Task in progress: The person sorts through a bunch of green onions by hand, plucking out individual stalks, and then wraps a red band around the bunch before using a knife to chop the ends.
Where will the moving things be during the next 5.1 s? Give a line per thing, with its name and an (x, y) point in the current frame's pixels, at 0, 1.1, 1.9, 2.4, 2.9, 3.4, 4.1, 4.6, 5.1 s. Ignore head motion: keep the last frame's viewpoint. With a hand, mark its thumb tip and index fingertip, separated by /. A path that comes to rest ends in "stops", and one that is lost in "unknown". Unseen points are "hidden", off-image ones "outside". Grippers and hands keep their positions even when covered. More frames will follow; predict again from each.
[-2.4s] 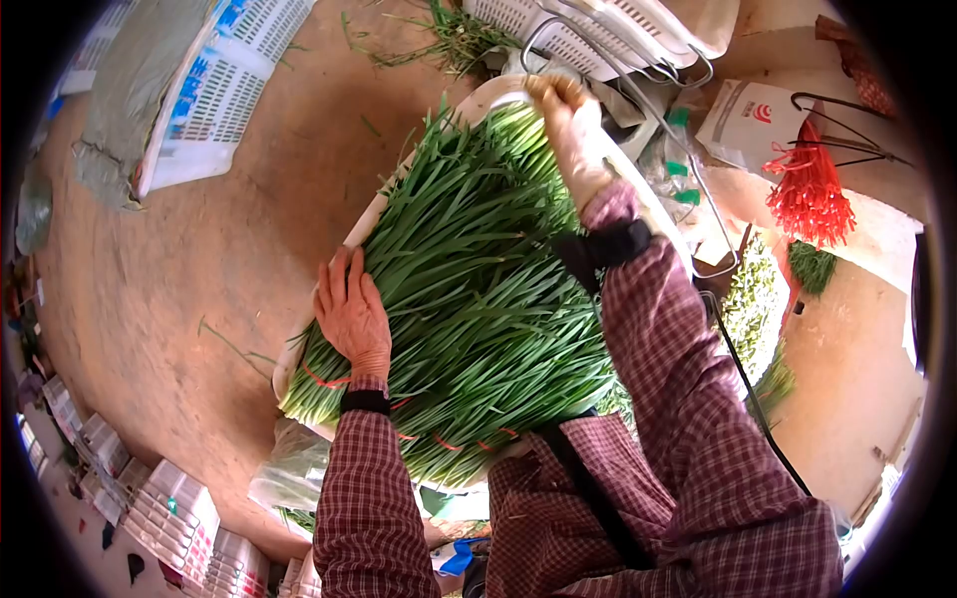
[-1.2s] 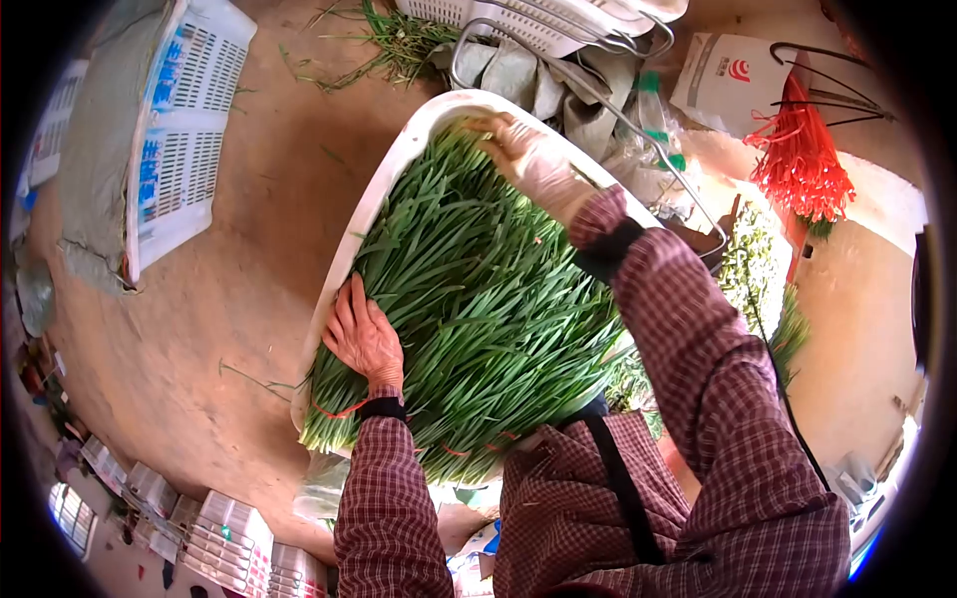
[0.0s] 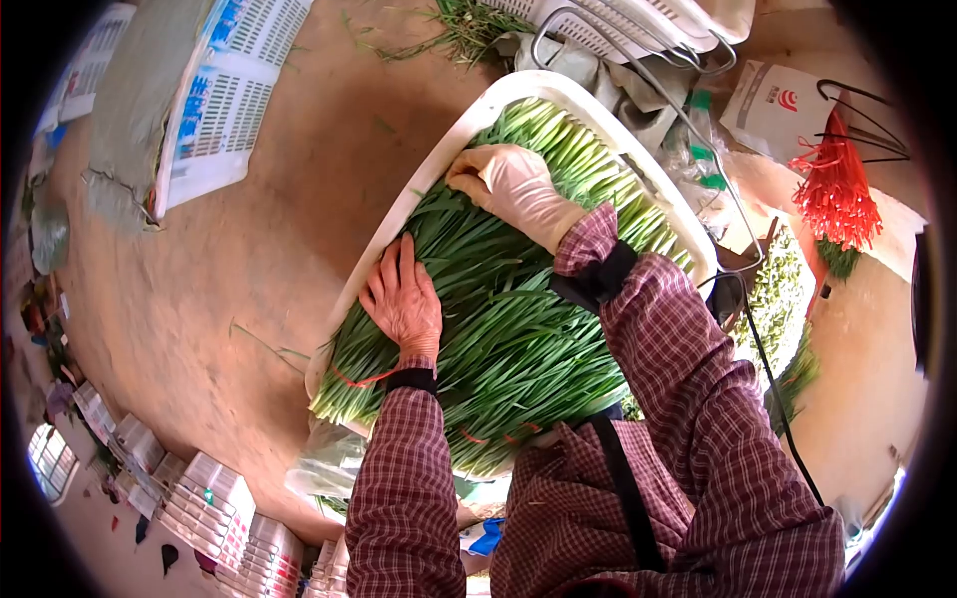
bunch of green onions: (456, 306) (454, 308) (472, 301) (477, 301) (474, 307) (487, 300) (489, 323) (471, 315) (475, 317)
left hand: (417, 260)/(404, 231) (416, 260)/(404, 232) (416, 260)/(404, 232) (416, 259)/(403, 232) (416, 259)/(403, 231) (413, 257)/(401, 230) (547, 308)/(535, 273) (548, 310)/(541, 278) (549, 312)/(543, 280)
right hand: (455, 175)/(458, 166) (418, 190)/(415, 169) (505, 162)/(494, 147) (462, 32)/(458, 29) (520, 259)/(520, 242) (622, 246)/(611, 238) (654, 335)/(651, 326) (553, 239)/(544, 218) (628, 213)/(615, 207)

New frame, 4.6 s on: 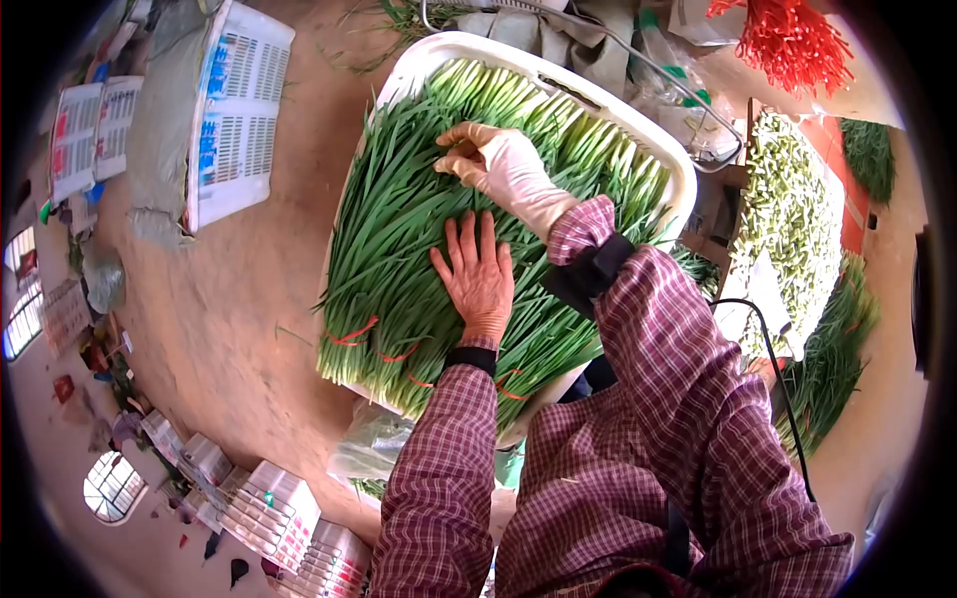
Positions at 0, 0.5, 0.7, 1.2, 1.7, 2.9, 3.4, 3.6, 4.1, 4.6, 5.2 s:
bunch of green onions: (422, 254) (423, 254) (424, 249) (434, 245) (428, 250) (421, 254) (420, 252) (420, 249) (405, 259) stops
left hand: (502, 241)/(484, 209) (501, 242)/(484, 210) (474, 218)/(454, 185) (521, 216)/(503, 188) (522, 218)/(501, 193) (528, 225)/(495, 200) (521, 219)/(499, 190) (422, 201)/(405, 185) (460, 224)/(443, 206) (463, 224)/(444, 212) (453, 221)/(429, 201)
right hand: (458, 160)/(446, 145) (516, 112)/(504, 112) (605, 313)/(590, 315) (598, 344)/(586, 335) (493, 163)/(484, 154) (453, 183)/(453, 173) (489, 155)/(478, 145) (589, 309)/(566, 299) (455, 197)/(450, 188) (423, 190)/(419, 173) (450, 159)/(448, 155)

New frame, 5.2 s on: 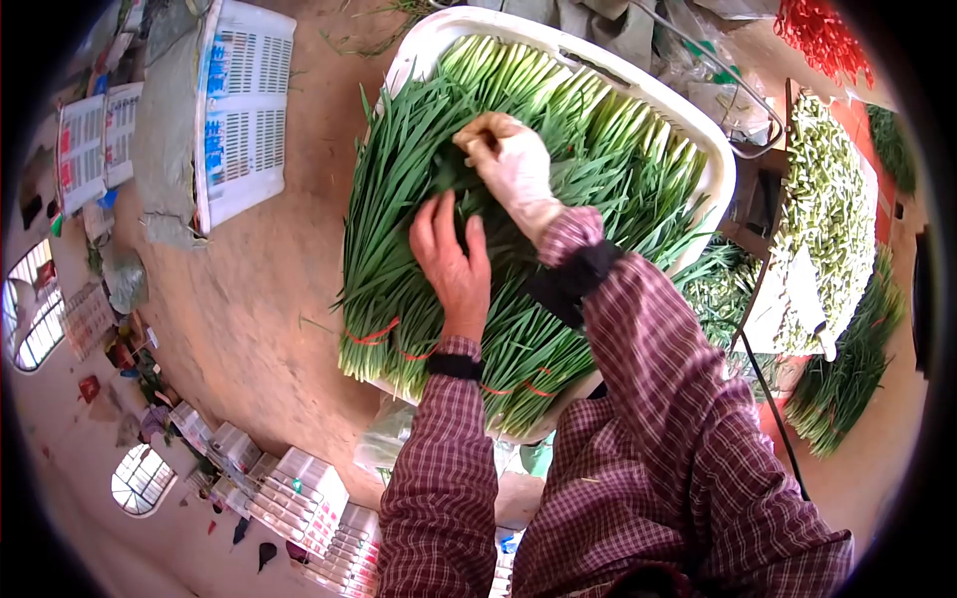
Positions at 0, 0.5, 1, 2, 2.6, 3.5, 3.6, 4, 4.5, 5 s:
bunch of green onions: (419, 251) (421, 249) (413, 251) (407, 252) (409, 251) (452, 238) (451, 240) (450, 243) (440, 245) (465, 243)
left hand: (473, 215)/(445, 193) (489, 202)/(469, 179) (494, 204)/(471, 182) (497, 207)/(470, 190) (497, 208)/(470, 187) (550, 214)/(527, 184) (549, 213)/(527, 184) (525, 199)/(508, 177) (383, 128)/(365, 112) (469, 206)/(448, 147)
right hand: (466, 147)/(463, 142) (637, 360)/(635, 344) (444, 119)/(431, 116) (408, 133)/(406, 119) (416, 121)/(426, 122) (677, 393)/(676, 391) (668, 392)/(668, 390) (647, 363)/(644, 343) (653, 381)/(650, 366) (649, 382)/(645, 369)

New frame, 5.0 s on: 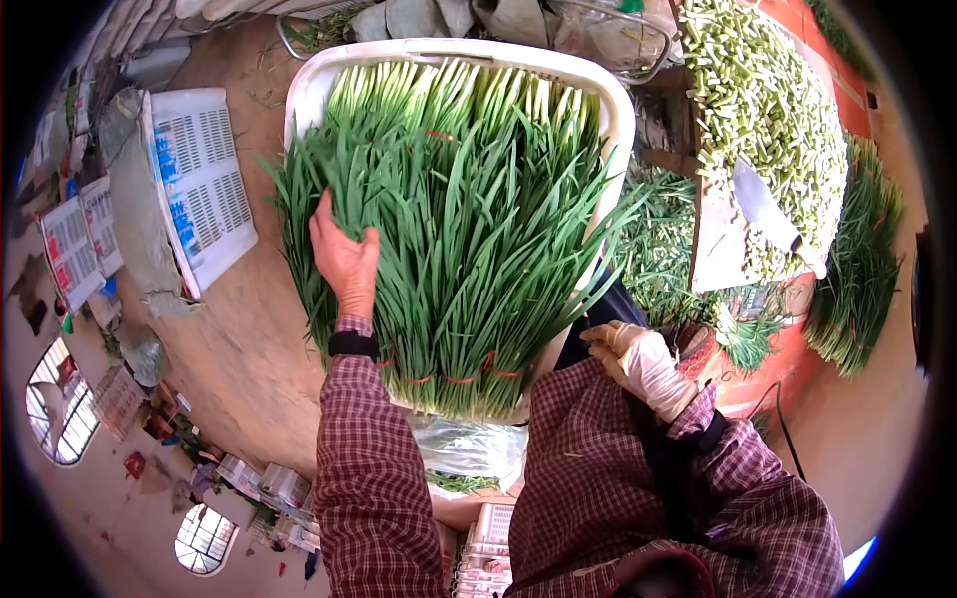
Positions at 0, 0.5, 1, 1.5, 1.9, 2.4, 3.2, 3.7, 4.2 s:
bunch of green onions: (381, 257) (367, 262) (366, 266) (364, 268) (364, 274) (364, 273) (385, 262) (418, 253) (413, 247)
left hand: (372, 225)/(336, 183) (342, 225)/(316, 208) (329, 215)/(313, 206) (323, 224)/(310, 213) (322, 225)/(307, 218) (323, 227)/(309, 214) (443, 198)/(411, 165) (485, 251)/(468, 224) (516, 255)/(501, 220)
right hand: (595, 345)/(588, 332) (591, 328)/(583, 317) (581, 333)/(573, 322) (438, 284)/(432, 275) (356, 232)/(357, 227) (357, 231)/(358, 232) (598, 334)/(580, 316) (530, 233)/(542, 187) (478, 263)/(456, 222)

